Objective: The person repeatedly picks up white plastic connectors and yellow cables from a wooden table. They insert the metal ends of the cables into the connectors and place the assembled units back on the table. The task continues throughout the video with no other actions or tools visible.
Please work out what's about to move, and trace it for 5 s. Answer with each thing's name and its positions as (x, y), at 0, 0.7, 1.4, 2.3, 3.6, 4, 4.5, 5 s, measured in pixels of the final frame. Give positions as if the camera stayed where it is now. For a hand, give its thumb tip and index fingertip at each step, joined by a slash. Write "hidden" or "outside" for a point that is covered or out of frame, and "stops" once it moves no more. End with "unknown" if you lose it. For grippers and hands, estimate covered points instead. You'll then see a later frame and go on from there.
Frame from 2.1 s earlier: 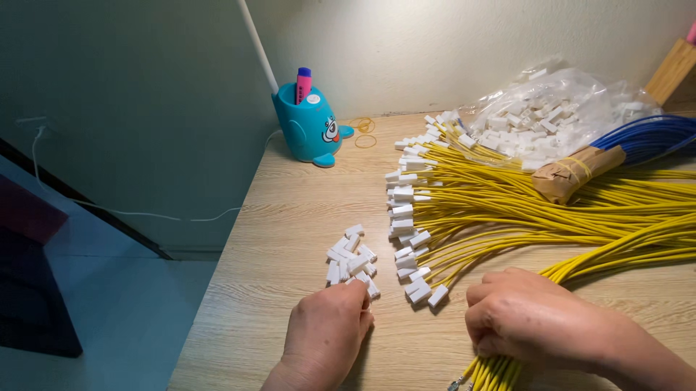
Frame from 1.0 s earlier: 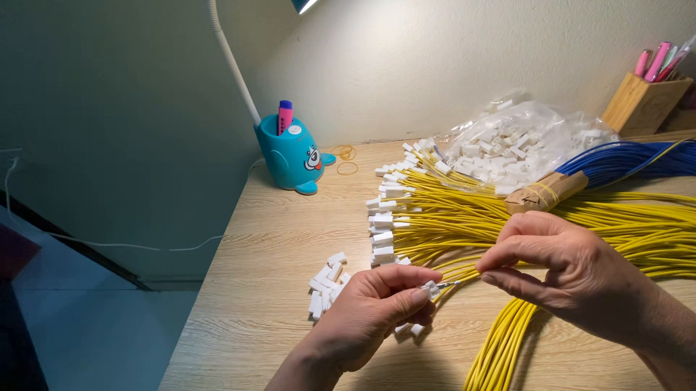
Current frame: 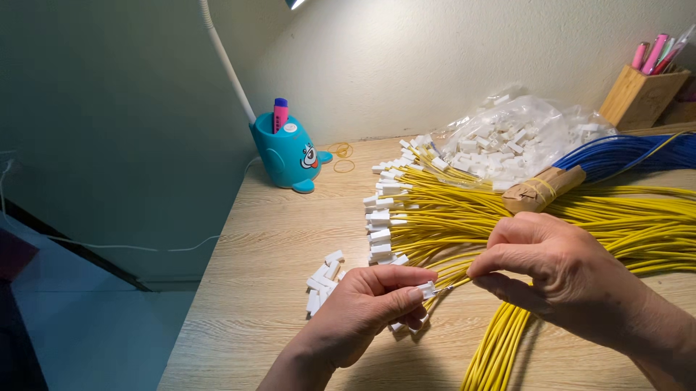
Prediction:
yellow cable with metal terminal: (460, 282) (457, 285) (446, 281) (439, 280) hidden hidden hidden hidden
white plastic connector: hidden hidden hidden hidden hidden (343, 294) (406, 277) (404, 284)
yellow cable with metal terminal: hidden hidden hidden hidden outside (430, 373) (447, 289) (433, 295)
left hand: (422, 295)/(435, 278) (421, 289)/(428, 276) (422, 286)/(413, 264) (418, 280)/(406, 258) (344, 323)/(349, 303) (350, 319)/(347, 325) (406, 286)/(403, 276) (401, 290)/(405, 279)
right hand: (473, 278)/(471, 280) (466, 282)/(471, 288) (454, 282)/(453, 279) (447, 282)/(449, 281) (468, 388)/(476, 384) (450, 345)/(458, 342) (462, 275)/(449, 273) (469, 281)/(461, 282)

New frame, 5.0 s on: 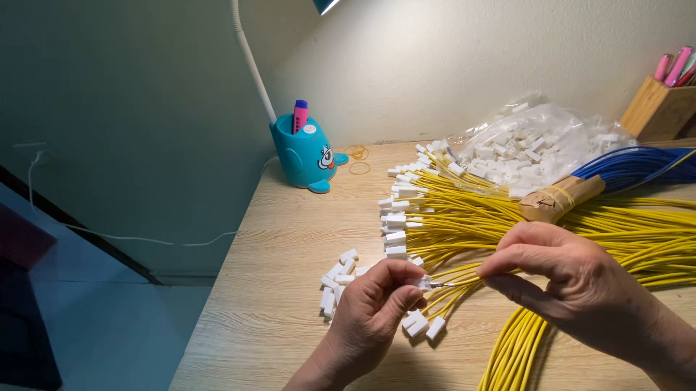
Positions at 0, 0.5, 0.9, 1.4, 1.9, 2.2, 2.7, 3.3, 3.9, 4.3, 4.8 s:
white plastic connector: (422, 282) (422, 285) (432, 293) (431, 292) (424, 292) (439, 252) (424, 266) stops
yellow cable with metal terminal: (469, 281) (477, 280) (477, 289) (475, 291) (462, 291) (546, 226) (516, 264) (516, 264) hidden hidden hidden
white plastic connector: hidden hidden hidden hidden hidden hidden (377, 285) (381, 277) (414, 280) (406, 275) (404, 287)
yellow cable with metal terminal: hidden hidden hidden hidden hidden hidden hidden (466, 386) (466, 291) (471, 282) (463, 289)
left hand: (418, 289)/(422, 279) (419, 291)/(424, 280) (429, 298)/(432, 287) (437, 306)/(436, 284) (434, 305)/(432, 285) (349, 266)/(356, 250) (377, 306)/(378, 274) (390, 293)/(382, 266) (411, 282)/(420, 268) (389, 268)/(404, 268) (383, 269)/(407, 292)
right hand: (488, 282)/(480, 282) (484, 279)/(479, 279) (474, 291)/(481, 297) (461, 295)/(462, 290) (447, 296)/(447, 296) (462, 268)/(462, 261) (464, 348)/(460, 337) (468, 372)/(484, 373) (483, 291)/(474, 294) (492, 285)/(486, 285) (480, 291)/(481, 295)

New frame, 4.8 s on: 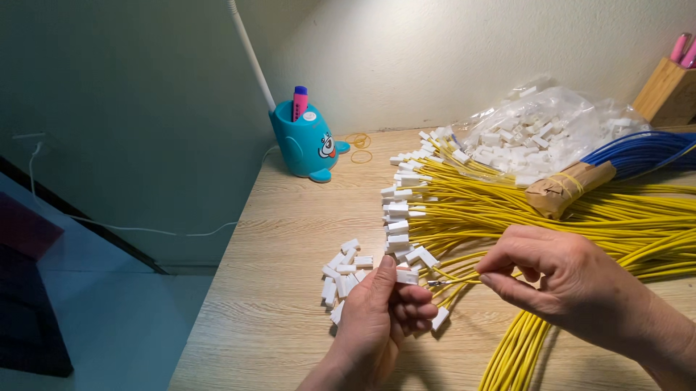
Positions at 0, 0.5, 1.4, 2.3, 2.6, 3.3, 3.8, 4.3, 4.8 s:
white plastic connector: (407, 277) (415, 282) (426, 281) (424, 283) (426, 283) (428, 287) (399, 269) stops
yellow cable with metal terminal: (468, 279) (459, 281) (456, 281) (451, 284) (452, 284) (448, 290) (427, 271) (448, 276) hidden
left hand: (386, 259)/(410, 282) (395, 263)/(415, 281) (432, 290)/(427, 273) (432, 291)/(424, 279) (433, 292)/(425, 279) (436, 295)/(427, 282) (355, 264)/(364, 251) (371, 289)/(368, 283) (348, 288)/(362, 285)
right hand: (484, 281)/(486, 285) (476, 281)/(480, 282) (468, 281)/(469, 280) (464, 285)/(467, 282) (462, 284)/(465, 282) (455, 290)/(459, 290) (452, 279)/(432, 262) outside/(490, 387) outside/(495, 390)

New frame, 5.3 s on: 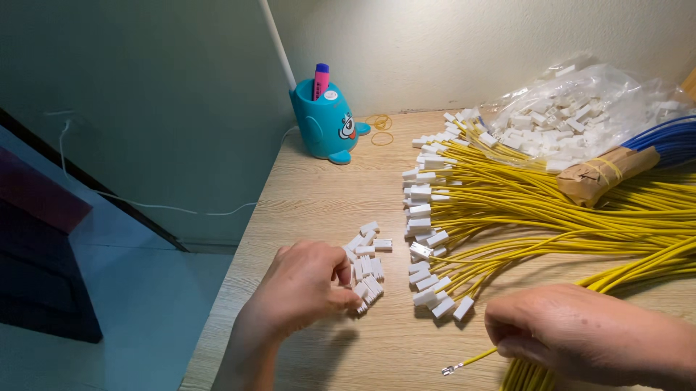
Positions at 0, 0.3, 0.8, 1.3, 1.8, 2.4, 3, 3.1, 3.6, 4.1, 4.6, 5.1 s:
white plastic connector: hidden (354, 292) (409, 267) (448, 268) (447, 270) (448, 271) (450, 270) (447, 271) (453, 272) (444, 267) (417, 251) (417, 251)
yellow cable with metal terminal: (482, 355) (482, 355) (485, 297) (511, 260) (506, 258) (503, 264) (472, 273) (469, 276) (473, 275) (460, 270) (464, 256) hidden
left hand: (352, 303)/(341, 296) (365, 311)/(348, 290) (410, 280)/(405, 274) (441, 268)/(450, 266) (436, 266)/(452, 265) (438, 263)/(452, 266) (440, 265)/(450, 265) (438, 264)/(449, 265) (445, 267)/(454, 266) (436, 262)/(445, 259) (365, 303)/(366, 291) (380, 312)/(361, 287)
right hand: (504, 349)/(519, 350) (504, 348)/(516, 349) (506, 297)/(492, 298) (542, 263)/(531, 258) (531, 260)/(526, 257) (524, 263)/(527, 269) (478, 273)/(489, 280) (474, 278)/(482, 282) (481, 275)/(486, 279) (463, 273)/(470, 274) (529, 377)/(511, 360) (500, 346)/(508, 344)

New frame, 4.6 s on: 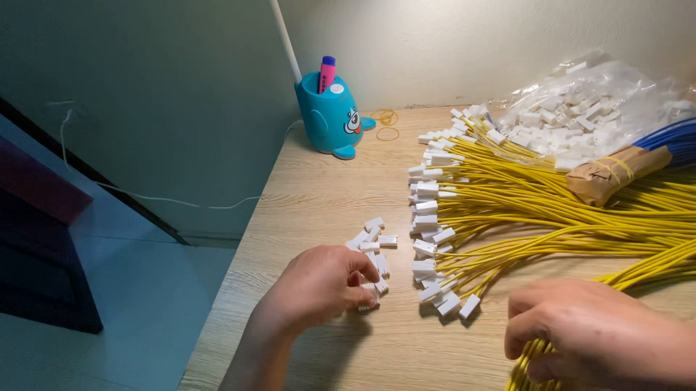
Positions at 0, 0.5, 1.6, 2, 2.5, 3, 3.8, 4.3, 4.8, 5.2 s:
white plastic connector: hidden (375, 291) (429, 257) (442, 264) (440, 265) (443, 267) (452, 274) (416, 265) (416, 265) hidden
yellow cable with metal terminal: hidden (488, 356) (497, 260) (494, 260) (492, 267) (490, 268) (471, 277) (468, 266) (468, 266) hidden
yellow cable with metal terminal: hidden hidden hidden hidden hidden hidden hidden hidden (520, 381) (485, 353)
left hand: (372, 301)/(373, 289) (386, 310)/(367, 285) (433, 274)/(438, 248) (449, 281)/(451, 254) (448, 282)/(452, 254) (449, 279)/(451, 252) (462, 288)/(456, 267) (407, 268)/(411, 240) (371, 310)/(346, 307) (412, 272)/(425, 275)
right hand: (536, 378)/(518, 361) (508, 347)/(516, 345) (520, 262)/(513, 263) (519, 264)/(515, 268) (517, 269)/(515, 274) (511, 267)/(515, 272) (481, 275)/(488, 279) (506, 353)/(508, 342) (522, 366)/(528, 361) (522, 340)/(520, 342)

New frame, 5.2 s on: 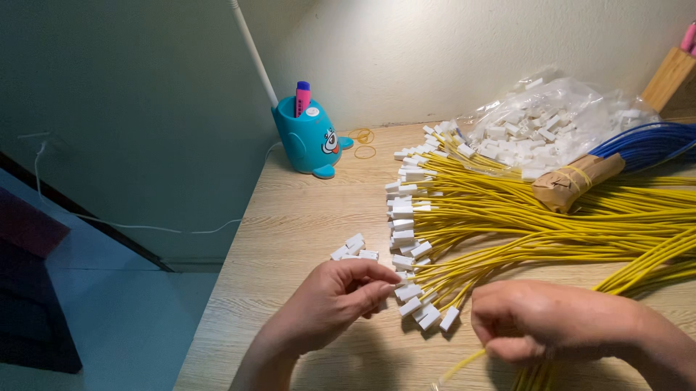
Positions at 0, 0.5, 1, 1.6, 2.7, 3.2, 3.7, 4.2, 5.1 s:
white plastic connector: hidden (414, 275) (410, 272) (426, 284) (432, 286) (432, 287) (395, 277) (395, 277) hidden
yellow cable with metal terminal: (468, 362) (474, 280) (473, 267) (465, 277) (453, 285) (447, 290) (443, 273) (443, 273) hidden
left hand: (390, 285)/(404, 288) (415, 275)/(414, 253) (415, 270)/(408, 263) (435, 294)/(426, 276) (437, 295)/(436, 277) (430, 288)/(435, 278) (359, 271)/(366, 260) (371, 295)/(363, 293) (454, 268)/(463, 265)
right hand: (501, 345)/(499, 348) (496, 280)/(477, 276) (495, 270)/(477, 262) (486, 279)/(476, 271) (463, 284)/(463, 283) (450, 287)/(455, 289) (488, 351)/(492, 343) (519, 384)/(509, 369) (492, 309)/(502, 310)

